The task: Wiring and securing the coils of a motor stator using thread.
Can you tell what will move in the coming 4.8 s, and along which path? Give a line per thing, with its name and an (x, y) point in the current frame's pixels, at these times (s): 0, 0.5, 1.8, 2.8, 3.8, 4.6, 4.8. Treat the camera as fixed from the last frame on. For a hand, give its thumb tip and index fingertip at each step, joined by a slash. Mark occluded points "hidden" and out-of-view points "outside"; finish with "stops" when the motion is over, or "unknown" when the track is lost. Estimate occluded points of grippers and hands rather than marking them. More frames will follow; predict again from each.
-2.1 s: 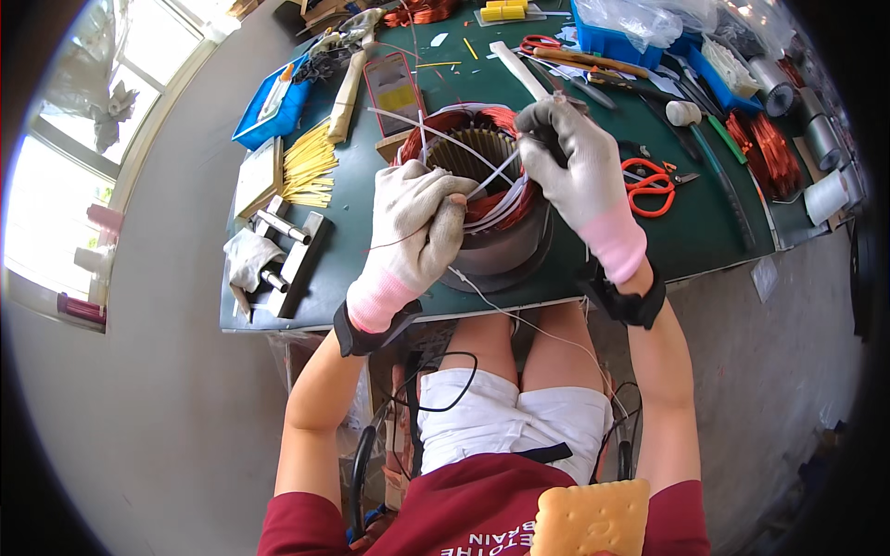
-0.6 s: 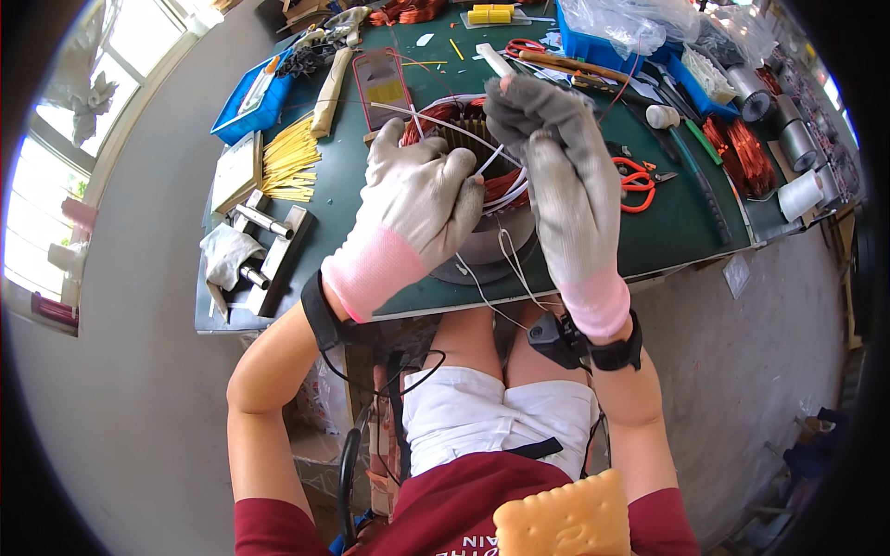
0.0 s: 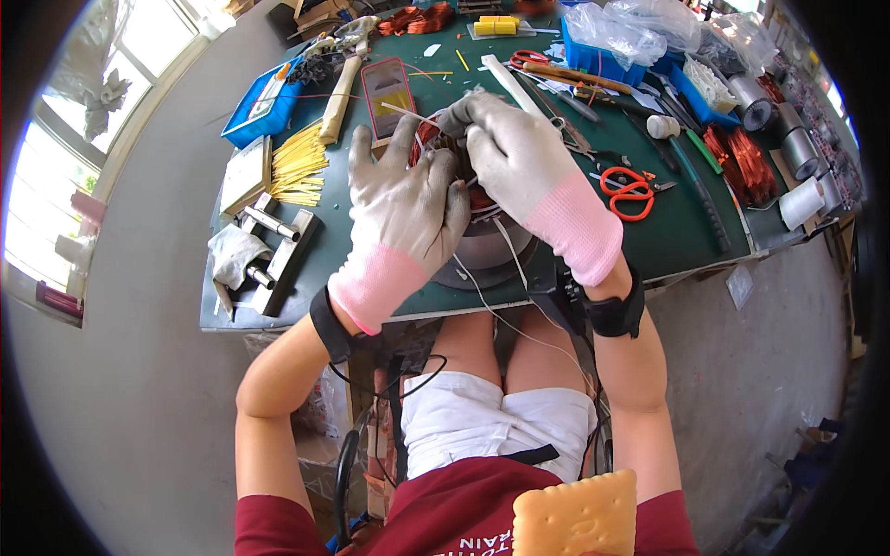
white binding thread: (509, 247) (518, 194) (572, 318) (561, 312) (494, 318) (511, 272) (508, 279)
motor stator with copper coils: (477, 208) (475, 191) (477, 184) (463, 189) (462, 209) (467, 192) (463, 186)
left hand: (455, 184)/(448, 158) (454, 207)/(451, 145) (447, 184)/(468, 159) (430, 174)/(450, 145) (413, 171)/(436, 144) (446, 215)/(423, 166) (487, 337)/(471, 313)
right hand: (470, 129)/(461, 126) (569, 179)/(539, 173) (710, 554)/(714, 548) (812, 382)/(808, 379) (543, 426)/(548, 415) (574, 320)/(571, 324) (585, 326)/(572, 321)

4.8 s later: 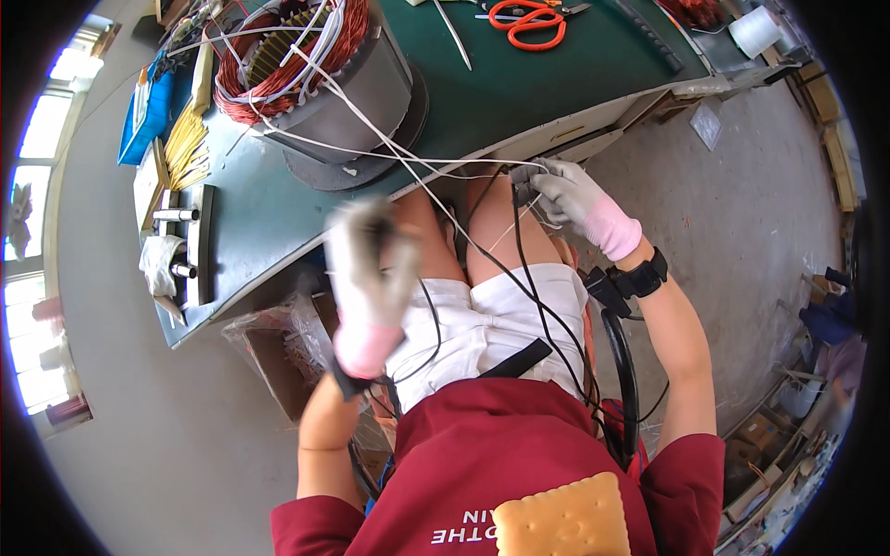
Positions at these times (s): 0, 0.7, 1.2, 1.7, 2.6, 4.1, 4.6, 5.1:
white binding thread: (424, 160) (447, 145) (457, 85) (513, 89) (447, 184) hidden hidden (544, 153)
left hand: (407, 232)/(375, 211) (506, 186)/(536, 192) (628, 316)/(633, 313) (604, 299)/(591, 275) (567, 339)/(591, 342) (585, 408)/(595, 394) (536, 349)/(551, 335) (388, 291)/(399, 265)
right hand: (533, 186)/(516, 184) (594, 103)/(580, 128) (637, 62)/(624, 74) (683, 106)/(666, 94) (595, 411)/(600, 404) unknown

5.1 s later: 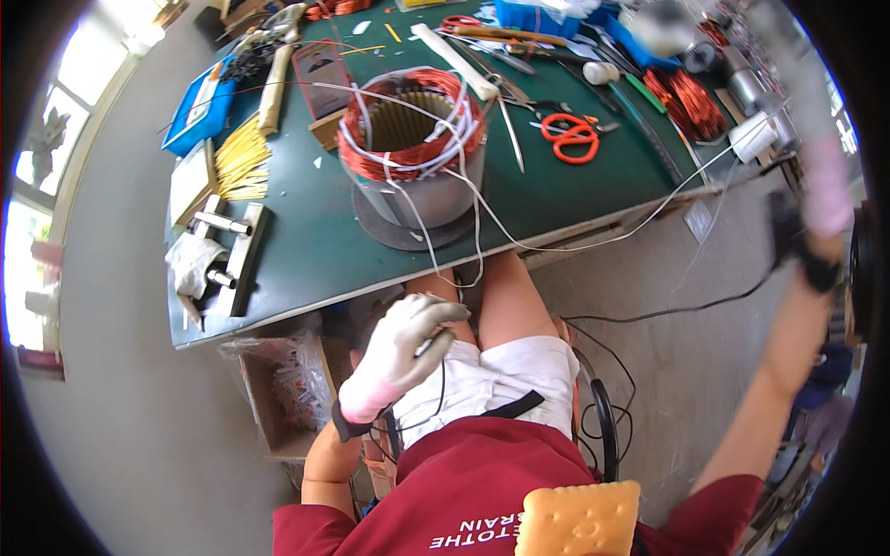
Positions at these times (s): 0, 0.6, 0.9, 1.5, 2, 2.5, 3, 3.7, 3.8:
white binding thread: (556, 249) (466, 222) (469, 244) (449, 237) (450, 237) (447, 246) (528, 231) (499, 234) (509, 239)
motor stator with copper coils: (414, 150) (414, 150) (414, 150) (414, 150) (401, 156) (401, 153) (396, 156) stops
left hand: (422, 344)/(434, 324) (518, 301)/(502, 289) (530, 327)/(505, 307) (386, 214)/(378, 164) (374, 174)/(377, 136) (383, 173)/(391, 158) (376, 181)/(387, 167) (370, 191)/(386, 169) (372, 190)/(388, 169)
right hand: (646, 44)/(634, 40) (530, 210)/(525, 207) (529, 213)/(523, 209) (481, 223)/(483, 210) (505, 236)/(498, 236) (463, 295)/(463, 280) (663, 320)/(663, 317) (578, 275)/(585, 299) (590, 284)/(596, 307)

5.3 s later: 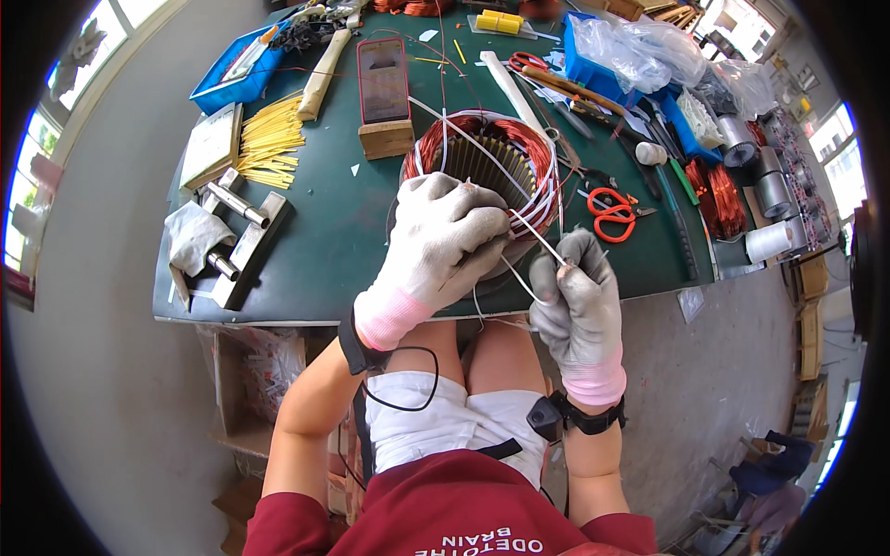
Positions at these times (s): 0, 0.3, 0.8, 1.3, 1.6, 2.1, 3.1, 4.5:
white binding thread: (540, 239) (537, 238) (478, 302) (487, 298) (476, 293) (470, 296) (517, 278) (536, 225)
left hand: (493, 244)/(500, 230) (487, 237)/(483, 227) (464, 246)/(468, 211) (449, 235)/(467, 211) (443, 240)/(463, 216) (355, 334)/(321, 320) (476, 240)/(491, 215) (477, 239)/(486, 224)
right hand: (555, 272)/(562, 266) (544, 282)/(521, 258) (520, 283)/(485, 295) (540, 269)/(500, 286) (526, 271)/(496, 287) (508, 285)/(483, 294) (537, 203)/(531, 190) (516, 236)/(522, 222)

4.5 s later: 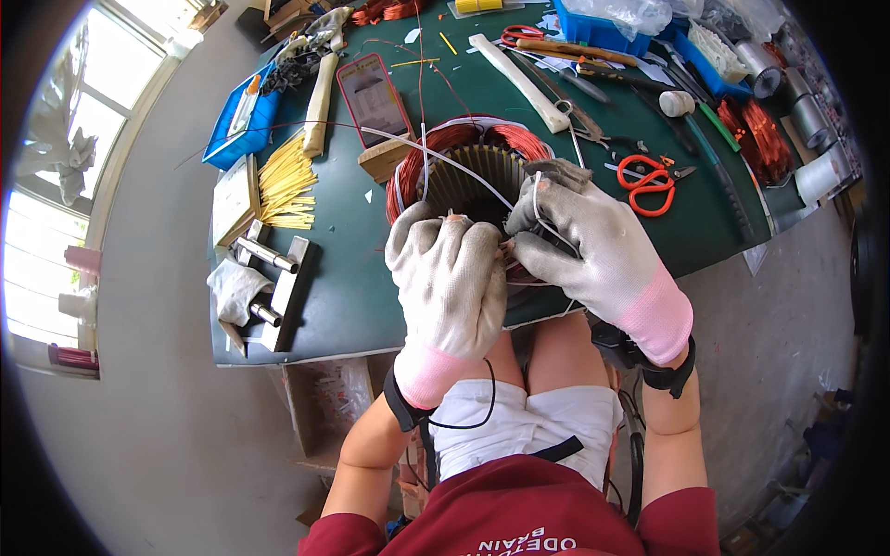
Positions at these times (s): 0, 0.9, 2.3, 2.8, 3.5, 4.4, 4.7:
white binding thread: (549, 229) (516, 305) (506, 303) (502, 307) (499, 307) (505, 306) (497, 306)
motor stator with copper coils: (476, 197) (475, 197) (489, 233) (486, 221) (479, 209) stops
left hand: (486, 258)/(492, 240) (489, 262)/(486, 229) (492, 150)/(520, 139) (540, 160)/(544, 150) (434, 267)/(449, 250) (454, 252)/(462, 238) (448, 250)/(461, 234)
right hand: (529, 246)/(533, 229) (570, 263)/(557, 298) (560, 271)/(530, 285) (551, 273)/(522, 290) (556, 274)/(525, 285) (560, 283)/(528, 300) (553, 277)/(521, 301)

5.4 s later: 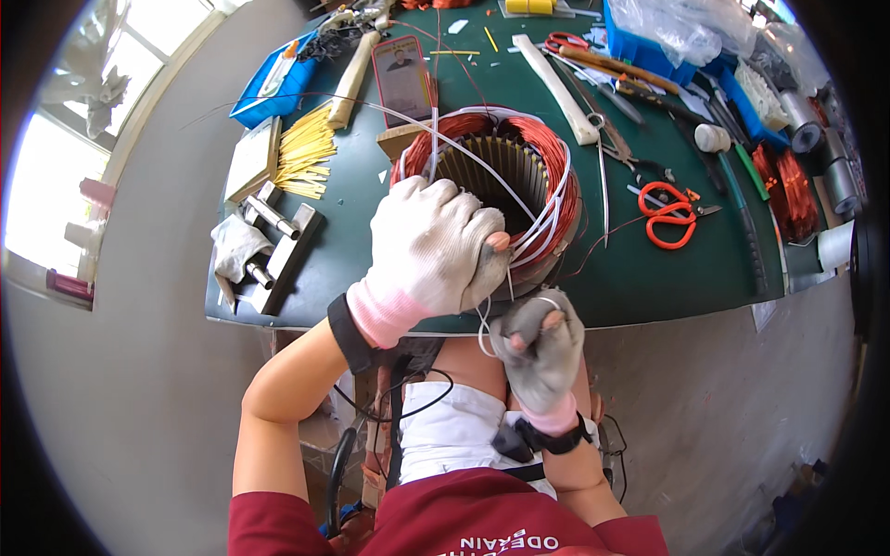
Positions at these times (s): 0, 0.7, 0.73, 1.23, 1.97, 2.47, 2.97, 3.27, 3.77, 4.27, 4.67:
white binding thread: (487, 320) (560, 351) (561, 353) (492, 295) (465, 282) (471, 295) (495, 290) (618, 295) (548, 319) (547, 307) (514, 284)
motor stator with copper coils: (489, 192) (472, 195) (475, 196) (506, 203) (524, 221) (505, 198) (511, 214) (508, 210) (494, 203) (497, 186) (482, 219)
left hand: (496, 238)/(479, 242) (550, 247)/(580, 213) (550, 247)/(580, 214) (567, 228)/(589, 210) (484, 211)/(522, 171) (474, 247)/(477, 214) (493, 244)/(490, 214) (475, 226)/(472, 196) (469, 240)/(473, 203) (481, 256)/(504, 217) (493, 247)/(463, 122)
right hand: (556, 311)/(510, 339) (490, 309)/(482, 315) (491, 309)/(482, 315) (490, 304)/(480, 308) (488, 308)/(473, 313) (490, 315)/(475, 318) (501, 342)/(497, 318) (740, 389)/(732, 385) (641, 337)/(641, 309) (502, 278)/(489, 251) (503, 133)/(492, 103)

